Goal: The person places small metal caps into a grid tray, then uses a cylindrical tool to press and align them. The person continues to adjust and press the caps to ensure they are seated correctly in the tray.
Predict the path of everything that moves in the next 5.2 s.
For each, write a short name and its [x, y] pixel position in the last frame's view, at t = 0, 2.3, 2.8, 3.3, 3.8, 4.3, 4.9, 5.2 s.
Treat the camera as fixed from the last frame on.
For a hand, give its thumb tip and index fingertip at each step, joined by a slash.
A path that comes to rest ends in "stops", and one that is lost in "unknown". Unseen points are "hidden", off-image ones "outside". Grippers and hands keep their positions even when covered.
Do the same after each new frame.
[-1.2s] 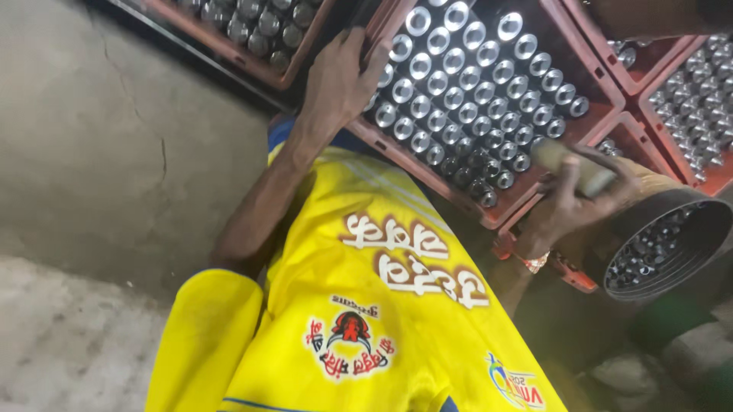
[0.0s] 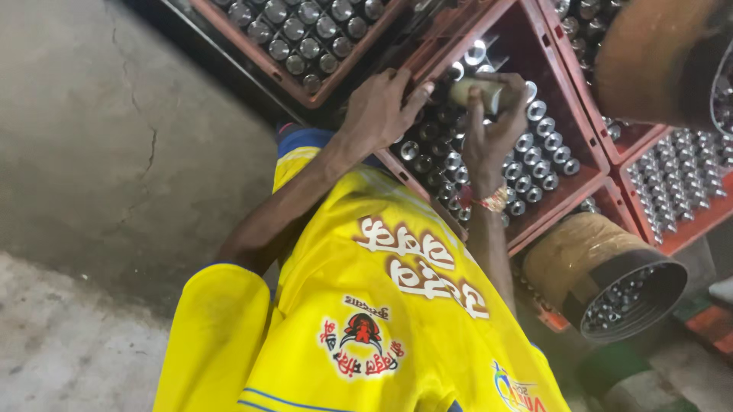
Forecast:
cream cylindrical pressing tool: [481, 95] [485, 209] [510, 307] [552, 304] [600, 300] stops
shiny metal cylinder: hidden [514, 104] [514, 104] [514, 104] hidden hidden [519, 74] [522, 113]
shiny metal cylinder: hidden [524, 121] [524, 121] [524, 121] hidden hidden [574, 196] [534, 138]
right hand: [488, 95]/[505, 82] [495, 219]/[518, 217] [552, 332]/[574, 341] unknown

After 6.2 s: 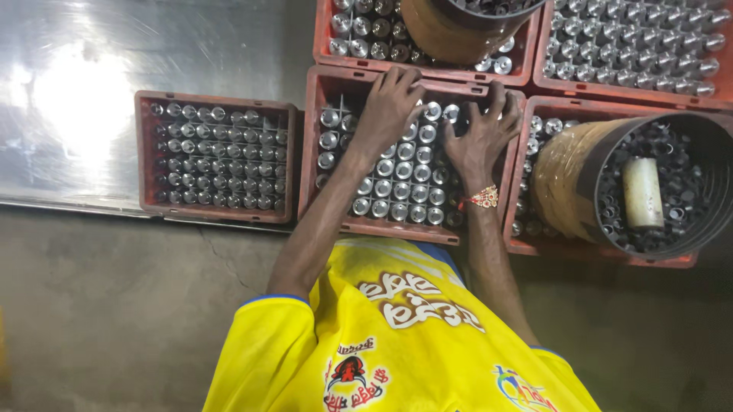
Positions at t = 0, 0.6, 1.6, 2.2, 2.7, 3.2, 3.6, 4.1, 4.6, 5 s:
shiny metal cylinder: hidden hidden hidden hidden [508, 123] [494, 118] [484, 117] stops
shiny metal cylinder: hidden hidden hidden hidden [330, 122] [330, 122] [317, 121] [299, 121] [313, 122] hidden
shiny metal cylinder: hidden hidden hidden hidden [353, 128] [348, 126] [343, 125] [337, 123] stops
left hand: [426, 110]/[424, 92] [441, 125]/[447, 109] [430, 110]/[426, 102] [497, 110]/[513, 98] [484, 125]/[482, 97] [424, 107]/[417, 94] [327, 126]/[311, 98] [306, 129]/[293, 116] [321, 126]/[309, 107] [326, 130]/[320, 117]
right hand: [443, 123]/[466, 106] [452, 128]/[475, 115] [482, 113]/[508, 86] [483, 127]/[512, 98] [499, 124]/[525, 111] [486, 119]/[497, 109] [338, 134]/[349, 113] [333, 127]/[347, 112] [327, 132]/[332, 106] [367, 121]/[372, 116]

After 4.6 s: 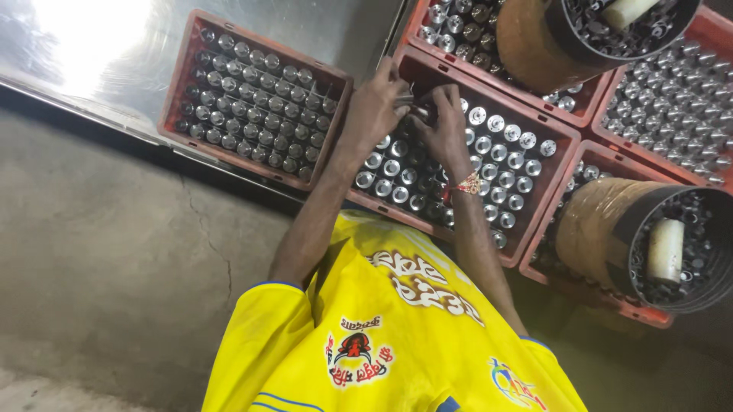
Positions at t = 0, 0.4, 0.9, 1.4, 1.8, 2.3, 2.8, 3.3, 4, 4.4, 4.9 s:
shiny metal cylinder: hidden hidden [452, 129] [474, 134] [459, 138] hidden hidden hidden [448, 129] stops
shiny metal cylinder: hidden hidden hidden hidden hidden hidden [469, 139] [461, 124] hidden hidden hidden
shiny metal cylinder: hidden hidden hidden hidden hidden hidden [487, 148] [521, 152] hidden hidden hidden
shiny metal cylinder: hidden hidden hidden hidden hidden hidden hidden hidden hidden [511, 137] [515, 156]
shiny metal cylinder: hidden hidden hidden hidden hidden hidden hidden hidden hidden [565, 188] [531, 168]
left hand: [407, 107]/[404, 85] [408, 113]/[408, 99] [419, 112]/[431, 93] [430, 121]/[434, 97] [436, 126]/[439, 101] [456, 138]/[473, 126] [464, 142]/[480, 133] [478, 131]/[474, 115] [497, 154]/[512, 149] [511, 149]/[524, 123] [510, 165]/[531, 142]
right hand: [411, 115]/[427, 92] [448, 118]/[455, 114] [443, 136]/[467, 125] [474, 139]/[487, 130] [450, 135]/[470, 126] [482, 147]/[501, 141] [474, 149]/[492, 141] [510, 150]/[530, 141] [504, 171]/[532, 162] [568, 191]/[577, 183] [518, 174]/[536, 160]

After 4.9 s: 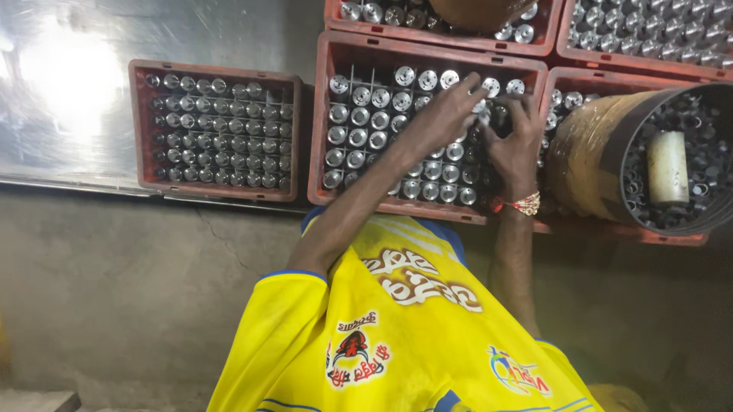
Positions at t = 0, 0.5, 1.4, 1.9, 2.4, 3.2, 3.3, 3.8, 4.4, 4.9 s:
shiny metal cylinder: [478, 108] [463, 109] stops
shiny metal cylinder: [499, 114] [483, 111] stops
shiny metal cylinder: hidden hidden [357, 114] [357, 114] [361, 108] [385, 106] [371, 113] [363, 115] [355, 112] hidden
shiny metal cylinder: hidden hidden [336, 111] [336, 111] hidden hidden hidden [305, 114] [337, 109] hidden
left hand: [476, 118]/[489, 88] [452, 107]/[450, 93] [330, 112]/[321, 98] [341, 123]/[330, 104] [345, 125]/[332, 97] [351, 128]/[332, 97] [349, 127]/[333, 99] [322, 115]/[307, 98] [344, 118]/[342, 105] [375, 122]/[387, 113]
right hand: [488, 126]/[500, 106] [495, 128]/[510, 107] [499, 122]/[529, 108] [421, 111]/[427, 102] [380, 126]/[364, 107] [372, 107]/[387, 78] [362, 121]/[374, 94] [373, 123]/[377, 99] [373, 129]/[367, 108] [396, 134]/[421, 108]

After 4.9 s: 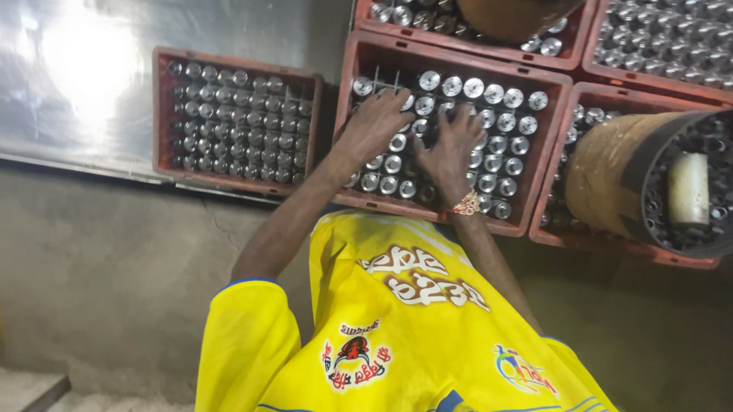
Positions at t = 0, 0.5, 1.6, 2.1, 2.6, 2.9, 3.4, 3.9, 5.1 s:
shiny metal cylinder: hidden [375, 114] hidden hidden hidden [398, 122] stops
shiny metal cylinder: hidden [471, 135] hidden hidden hidden hidden hidden hidden [418, 128]
shiny metal cylinder: hidden hidden hidden [423, 122] [432, 133] hidden hidden hidden [437, 133]
shiny metal cylinder: hidden hidden hidden [500, 148] [462, 138] hidden hidden hidden [456, 137]
shiny metal cylinder: hidden hidden hidden hidden hidden hidden hidden [463, 130] [476, 140]
shiny metal cylinder: hidden hidden hidden hidden hidden hidden hidden [520, 157] [496, 143]
left hand: [396, 127]/[409, 118] [378, 125]/[374, 98] [428, 134]/[446, 127] [423, 134]/[432, 106] [439, 145]/[443, 122] [457, 146]/[471, 130] [475, 144]/[478, 139] [476, 138]/[478, 114] [354, 143]/[350, 124]
right hand: [415, 139]/[442, 116] [461, 145]/[478, 129] [450, 148]/[478, 132] [487, 159]/[507, 146] [456, 147]/[467, 131] [493, 149]/[512, 141] [487, 154]/[509, 147] [511, 153]/[532, 141] [549, 152]/[566, 143]

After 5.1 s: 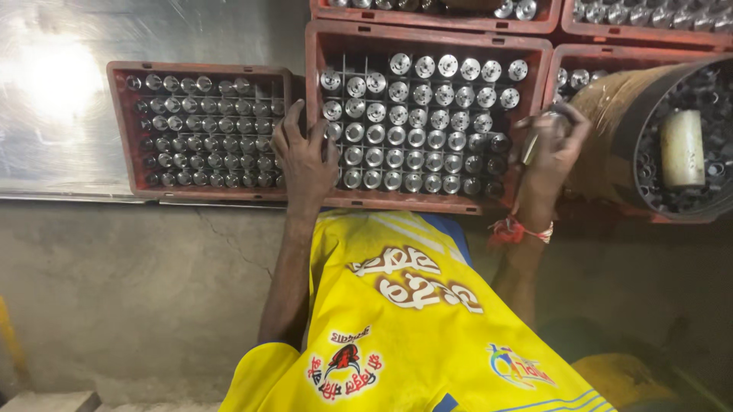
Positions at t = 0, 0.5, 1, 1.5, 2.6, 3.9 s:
shiny metal cylinder: [538, 140] [494, 133] [493, 136] [493, 139] [504, 119] [504, 119]
shiny metal cylinder: hidden hidden hidden [332, 131] [303, 140] hidden
left hand: [332, 141]/[325, 121] [339, 147]/[324, 117] [342, 147]/[323, 118] [342, 145]/[323, 119] [322, 140]/[304, 119] [370, 142]/[382, 128]
right hand: [537, 126]/[554, 115] [480, 149]/[499, 115] [484, 156]/[500, 115] [483, 147]/[497, 118] [366, 143]/[357, 116] [396, 147]/[415, 125]

